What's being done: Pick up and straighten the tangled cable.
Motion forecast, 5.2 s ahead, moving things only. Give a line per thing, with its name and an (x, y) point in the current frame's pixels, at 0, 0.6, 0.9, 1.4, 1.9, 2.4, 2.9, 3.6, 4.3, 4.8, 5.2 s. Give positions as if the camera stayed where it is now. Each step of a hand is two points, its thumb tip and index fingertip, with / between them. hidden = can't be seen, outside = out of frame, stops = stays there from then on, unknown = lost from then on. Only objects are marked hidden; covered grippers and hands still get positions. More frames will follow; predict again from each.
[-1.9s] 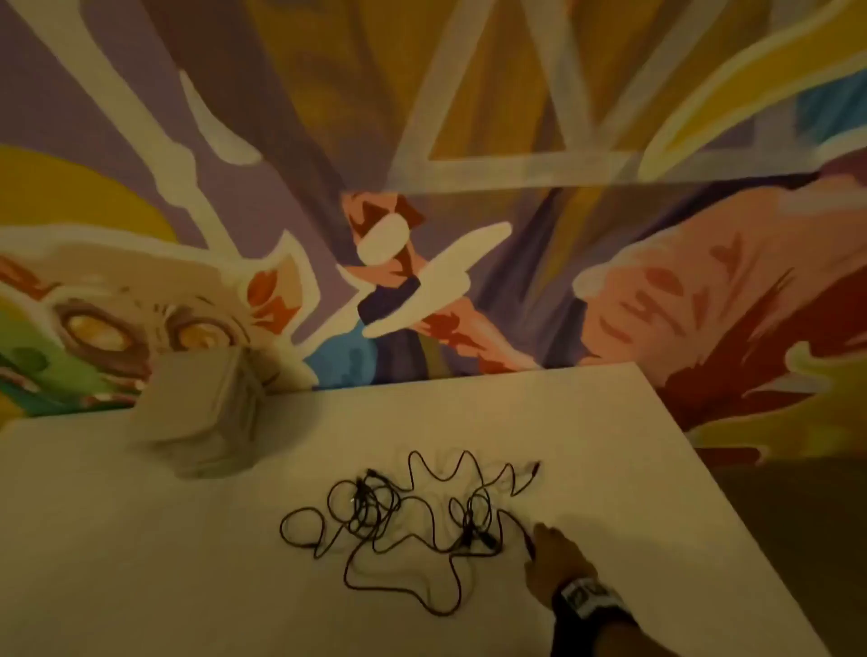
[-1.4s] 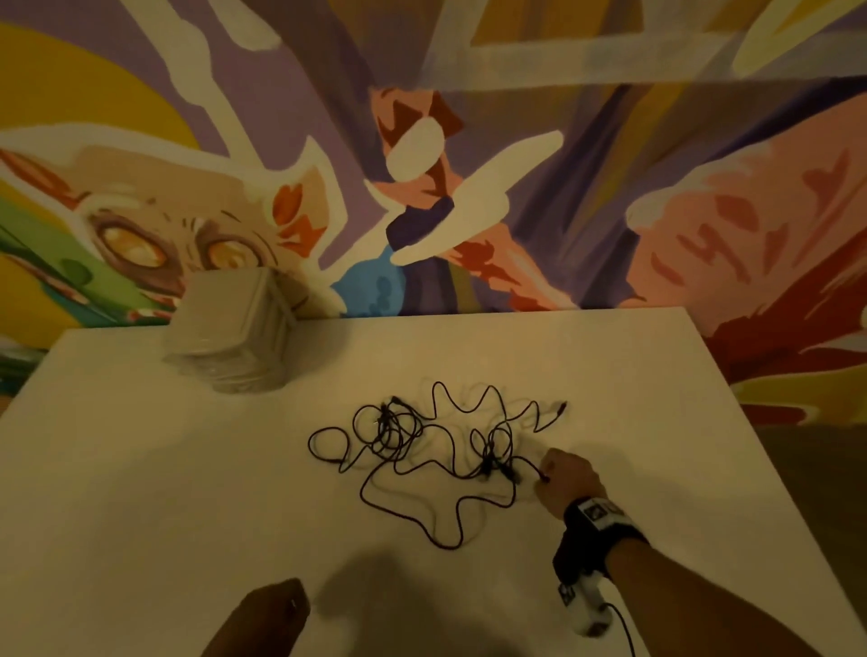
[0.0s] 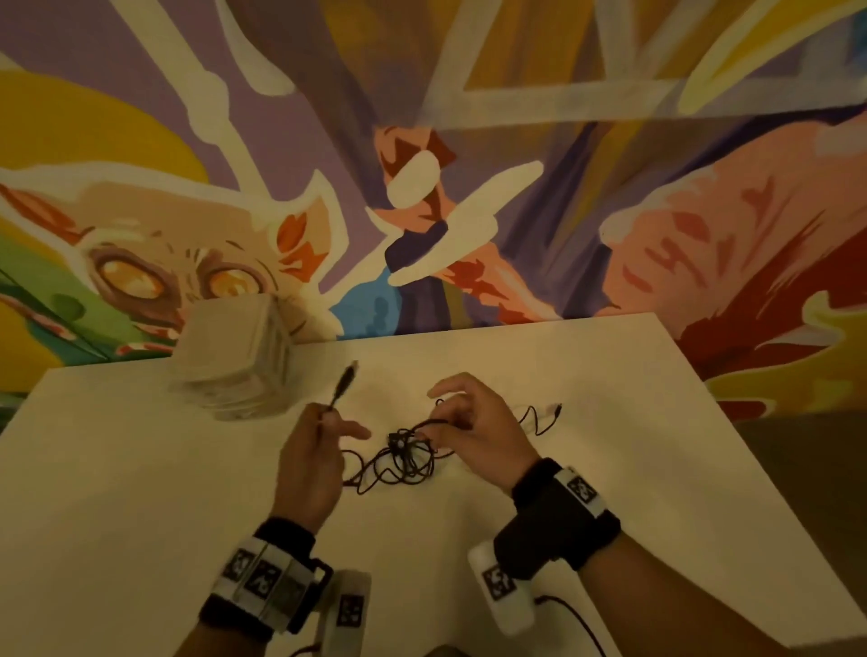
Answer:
black cable bundle: (406, 454) (433, 452) (443, 446) (443, 458) (457, 446) (424, 424) (416, 426) (436, 429) (418, 445) (409, 432) (412, 431)
left hand: (328, 409)/(339, 434) (383, 334)/(385, 352) (336, 308)/(342, 326) (271, 284)/(288, 298) (251, 298)/(271, 297) (319, 291)/(337, 304) (340, 294)/(349, 311) (329, 222)/(340, 237) (373, 404)/(399, 406) (368, 407)/(389, 418) (383, 393)/(407, 386)
right hand: (425, 432)/(432, 404) (437, 480)/(426, 466) (475, 431)/(467, 433) (488, 504)/(489, 507) (530, 457)/(519, 455) (474, 441)/(469, 411) (414, 465)/(422, 425) (500, 478)/(499, 466) (480, 379)/(508, 386) (483, 357)/(481, 361) (405, 418)/(389, 402)

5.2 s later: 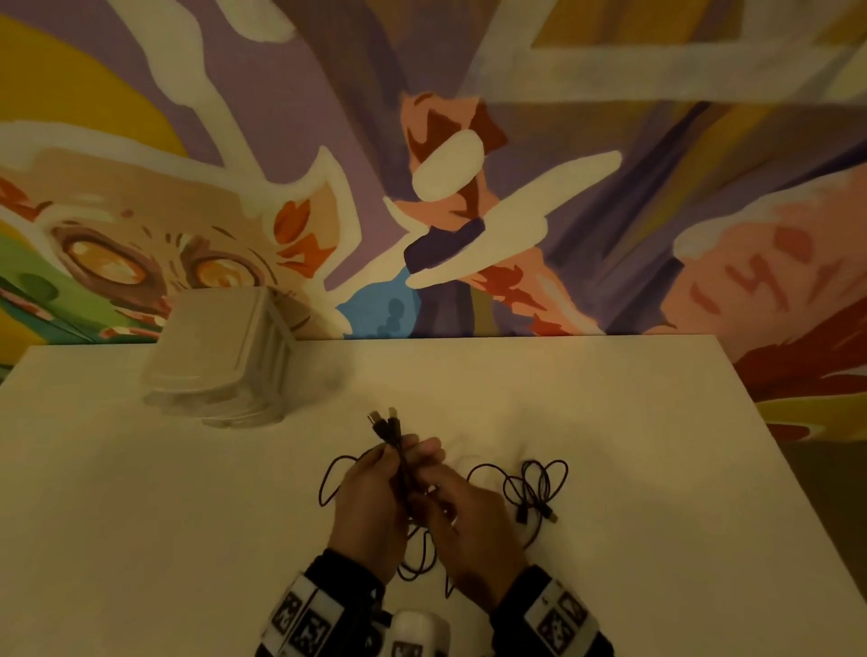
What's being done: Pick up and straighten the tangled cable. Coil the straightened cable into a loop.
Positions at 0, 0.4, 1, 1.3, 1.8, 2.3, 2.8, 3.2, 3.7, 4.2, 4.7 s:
black cable bundle: (423, 508) (429, 528) (430, 554) (438, 543) (441, 535) (438, 537) (436, 538) (435, 549) (455, 537) (468, 539) (469, 522)
left hand: (389, 448)/(420, 441) (400, 449)/(432, 446) (317, 376)/(347, 386) (376, 434)/(415, 431) (378, 464)/(410, 486) (396, 477)/(416, 477) (398, 495)/(411, 521) (392, 488)/(400, 519) (391, 450)/(396, 497) (493, 426)/(488, 455) (448, 428)/(470, 438)
right hand: (415, 493)/(395, 472) (430, 525)/(410, 522) (524, 528)/(529, 530) (536, 531)/(528, 532) (544, 519)/(541, 504) (547, 520)/(546, 512) (536, 520)/(545, 504) (553, 506)/(555, 498) (591, 392)/(596, 386) (554, 405)/(554, 395) (512, 454)/(516, 463)

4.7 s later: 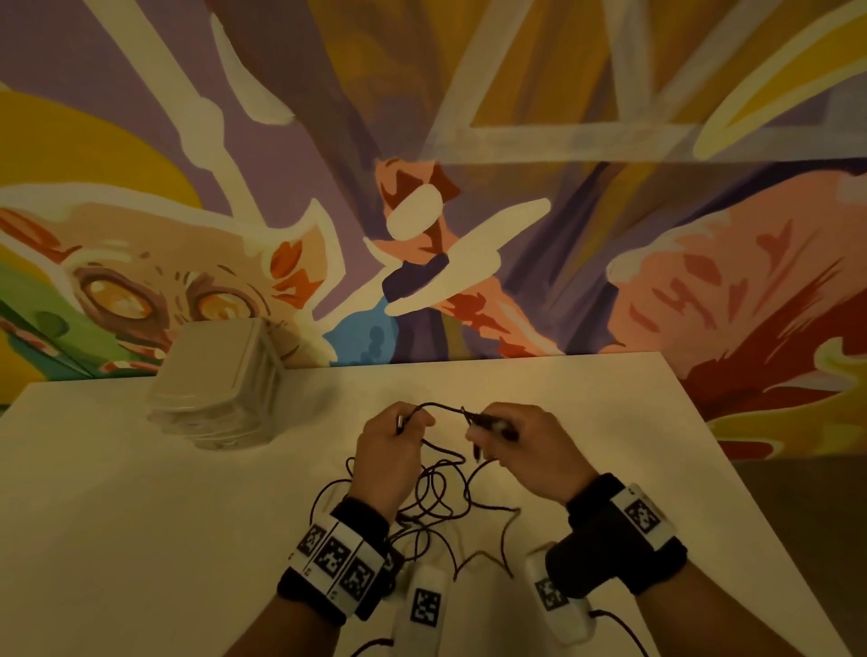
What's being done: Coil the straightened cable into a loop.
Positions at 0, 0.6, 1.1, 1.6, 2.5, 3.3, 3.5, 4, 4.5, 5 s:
black cable bundle: (436, 490) (444, 492) (435, 502) (434, 473) (434, 486) (436, 483) (436, 484) (436, 487) (424, 482) (436, 496)
left hand: (417, 415)/(435, 422) (400, 405)/(427, 416) (396, 414)/(425, 411) (416, 397)/(447, 407) (423, 430)/(431, 397) (419, 419)/(433, 412) (419, 416)/(433, 407) (414, 410)/(431, 402) (404, 410)/(421, 400) (402, 420)/(406, 407)
right hand: (469, 431)/(473, 439) (473, 415)/(459, 412) (462, 484)/(454, 485) (433, 479)/(438, 513) (443, 475)/(446, 513) (443, 480)/(438, 507) (444, 479)/(437, 508) (440, 458)/(433, 482) (432, 442)/(439, 484) (482, 390)/(484, 384)

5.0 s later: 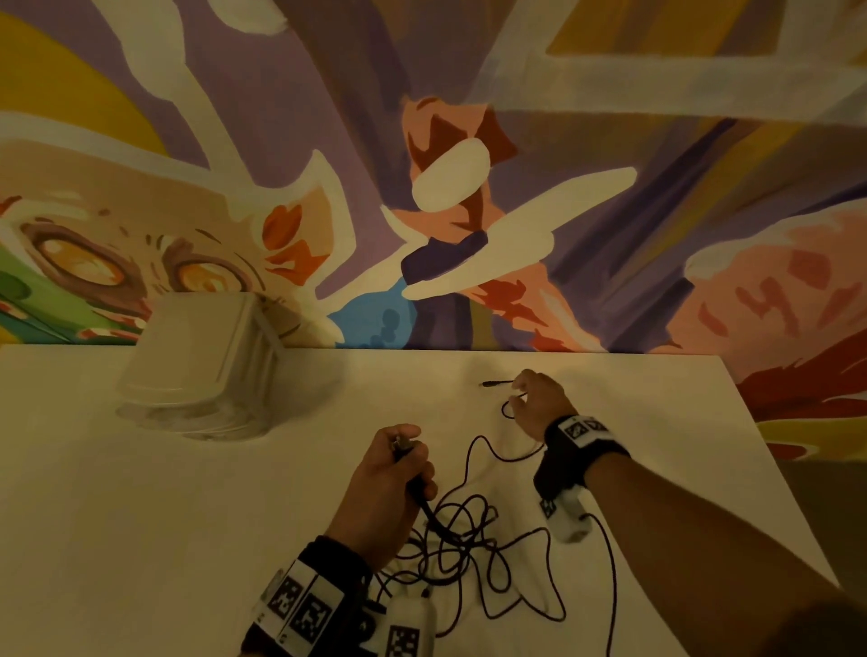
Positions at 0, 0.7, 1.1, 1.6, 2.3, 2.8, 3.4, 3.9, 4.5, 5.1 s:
black cable bundle: (454, 535) (456, 539) (473, 544) (488, 586) (480, 628) outside outside (483, 579) (490, 569) (504, 575)
left hand: (418, 451)/(424, 436) (402, 442)/(419, 431) (431, 454)/(449, 439) (455, 492)/(474, 459) (465, 518)/(479, 495) (442, 499)/(469, 478) (448, 495)/(477, 481) (436, 490)/(446, 467) (502, 535)/(460, 546) (483, 481)/(481, 524)
right hand: (512, 397)/(515, 389) (525, 436)/(517, 433) (521, 471)/(519, 475) (497, 536)/(498, 534) (486, 592)/(491, 616) (484, 607)/(468, 621) (466, 569)/(449, 610) (525, 552)/(521, 550) (519, 522)/(547, 524) (516, 486)/(534, 510)

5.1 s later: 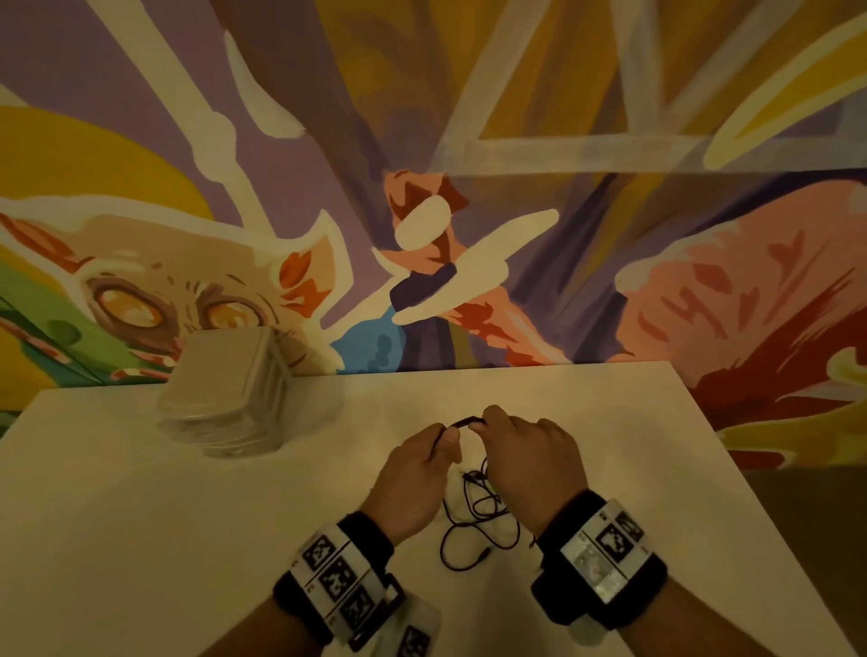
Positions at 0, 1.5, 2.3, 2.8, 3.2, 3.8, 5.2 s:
black cable bundle: (474, 494) (470, 503) (491, 509) (495, 521) (479, 524) (454, 482) (402, 484)
left hand: (455, 427)/(456, 462) (415, 402)/(424, 419) (509, 527)/(508, 502) (462, 515)/(457, 504) (469, 496)/(482, 514) (457, 475)/(481, 472) (395, 430)/(414, 441)
right hand: (478, 427)/(495, 448) (457, 496)/(474, 513) (448, 480)/(450, 422) (462, 493)/(450, 426) (453, 477)/(441, 411) (475, 500)/(469, 478) (449, 560)/(459, 545)

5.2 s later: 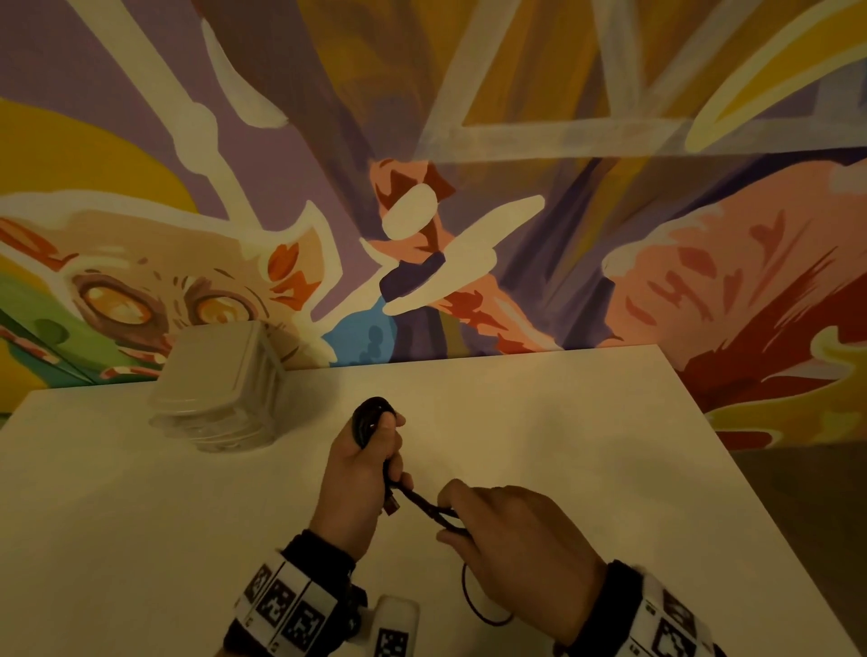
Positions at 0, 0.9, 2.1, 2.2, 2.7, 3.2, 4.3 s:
black cable bundle: (393, 467) (383, 467) (434, 509) (431, 504) (457, 510) (425, 495) (407, 479)
left hand: (385, 416)/(404, 425) (384, 408)/(396, 401) (425, 460)/(465, 473) (402, 454)/(471, 481) (467, 495)/(476, 499) (428, 464)/(448, 483) (398, 439)/(421, 443)
right hand: (440, 537)/(450, 523) (432, 515)/(434, 502) (413, 523)/(397, 462) (414, 515)/(406, 428) (424, 483)/(434, 434) (445, 471)/(439, 477) (436, 520)/(450, 504)

